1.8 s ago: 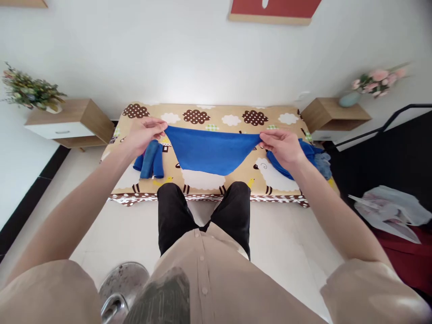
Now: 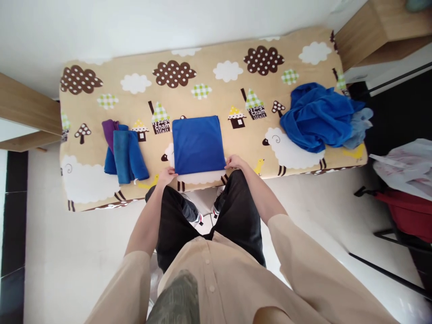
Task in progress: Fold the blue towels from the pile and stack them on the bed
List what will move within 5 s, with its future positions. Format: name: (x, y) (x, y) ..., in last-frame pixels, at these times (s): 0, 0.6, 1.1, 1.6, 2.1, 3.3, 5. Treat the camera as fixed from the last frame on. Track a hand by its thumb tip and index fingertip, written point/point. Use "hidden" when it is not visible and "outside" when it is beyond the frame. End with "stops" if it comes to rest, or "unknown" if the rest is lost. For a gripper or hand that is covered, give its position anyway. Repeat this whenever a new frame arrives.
left hand: (178, 175)/(175, 172) (175, 175)/(173, 172) (224, 164)/(222, 166) (226, 164)/(228, 165) (211, 147)/(211, 144) (181, 174)/(174, 165) (183, 171)/(175, 165)

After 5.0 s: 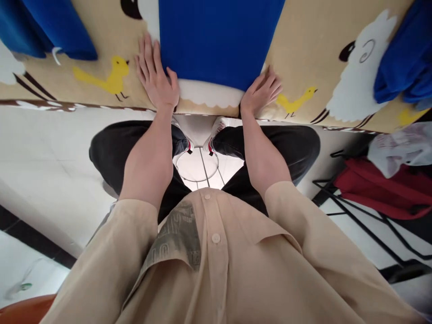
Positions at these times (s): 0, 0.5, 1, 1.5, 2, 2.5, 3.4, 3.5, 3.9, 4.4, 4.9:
blue towel: (215, 36) outside (212, 27) (211, 24) (213, 27) (212, 23) (204, 42) (204, 41) (204, 40) (203, 41) (203, 45)
right hand: (264, 78)/(270, 71) (257, 71)/(248, 81) (250, 99)/(246, 100) (240, 103)/(243, 97) (243, 111)/(241, 103) (248, 102)/(247, 96) (251, 93)/(249, 95) (252, 93)/(250, 95) (253, 90)/(251, 91) (254, 89)/(252, 91) (254, 88)/(249, 96)

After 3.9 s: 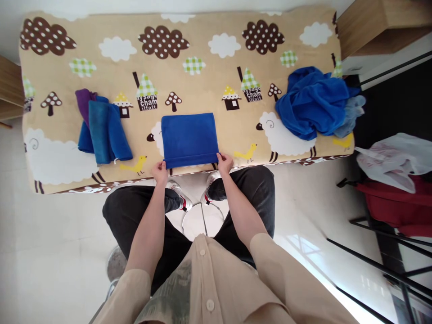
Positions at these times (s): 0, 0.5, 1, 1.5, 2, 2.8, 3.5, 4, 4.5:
blue towel: (190, 140) (189, 140) (190, 141) (190, 148) (190, 150) (190, 149) stops
left hand: (163, 162)/(165, 164) (162, 161)/(164, 162) (165, 160)/(165, 162) (167, 168)/(165, 167) (167, 170)/(163, 169) (170, 177)/(169, 164) (166, 167)/(166, 171) (164, 162)/(165, 169) (164, 161)/(165, 167)
right hand: (218, 153)/(219, 154) (218, 152)/(219, 153) (218, 152)/(219, 157) (219, 163)/(219, 162) (213, 171)/(214, 162) (217, 168)/(215, 161) (218, 161)/(218, 161) (219, 158)/(218, 162) (218, 157)/(218, 161)

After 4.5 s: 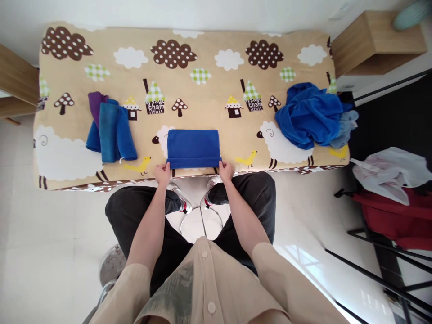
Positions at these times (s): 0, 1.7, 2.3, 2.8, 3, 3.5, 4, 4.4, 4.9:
left hand: (168, 163)/(168, 168) (170, 167)/(170, 164) (170, 174)/(171, 164) (168, 162)/(169, 166) (167, 161)/(169, 165) (167, 161)/(168, 167) (167, 162)/(167, 165) (180, 165)/(182, 157) (172, 168)/(177, 154)
right hand: (220, 161)/(220, 165) (220, 164)/(218, 162) (217, 171)/(217, 161) (219, 159)/(219, 165) (220, 159)/(220, 164) (220, 158)/(219, 165) (221, 159)/(221, 163) (215, 164)/(212, 157) (221, 164)/(216, 153)

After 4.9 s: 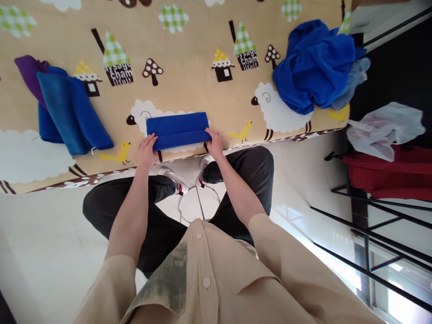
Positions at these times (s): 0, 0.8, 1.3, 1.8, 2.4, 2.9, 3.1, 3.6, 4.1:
blue towel: (179, 131) (178, 129) (178, 132) (181, 132) (182, 134) (169, 123) (134, 125) (83, 144) (86, 144)
left hand: (156, 153)/(159, 137) (149, 140)/(151, 141) (146, 134)/(148, 141) (153, 139)/(156, 144) (158, 130)/(155, 131) (142, 116)/(144, 114) (91, 128)/(92, 114) (13, 156)/(12, 137) (25, 149)/(20, 126)
right hand: (211, 142)/(204, 130) (209, 129)/(208, 130) (210, 129)/(208, 135) (205, 130)/(206, 120) (198, 137)/(193, 124) (184, 143)/(183, 135) (143, 153)/(144, 147) (104, 166)/(103, 159) (106, 168)/(105, 160)

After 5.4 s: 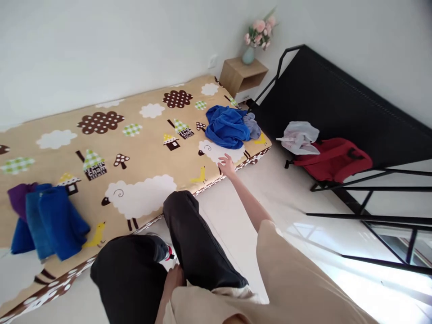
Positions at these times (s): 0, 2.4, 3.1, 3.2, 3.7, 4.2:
blue towel: hidden (162, 213) (186, 257) (188, 258) (199, 284) (198, 304)
right hand: (218, 163)/(217, 159) (175, 218)/(179, 217) (205, 275)/(203, 274) (204, 276)/(204, 279) (211, 295)/(211, 307) (206, 297)/(199, 289)

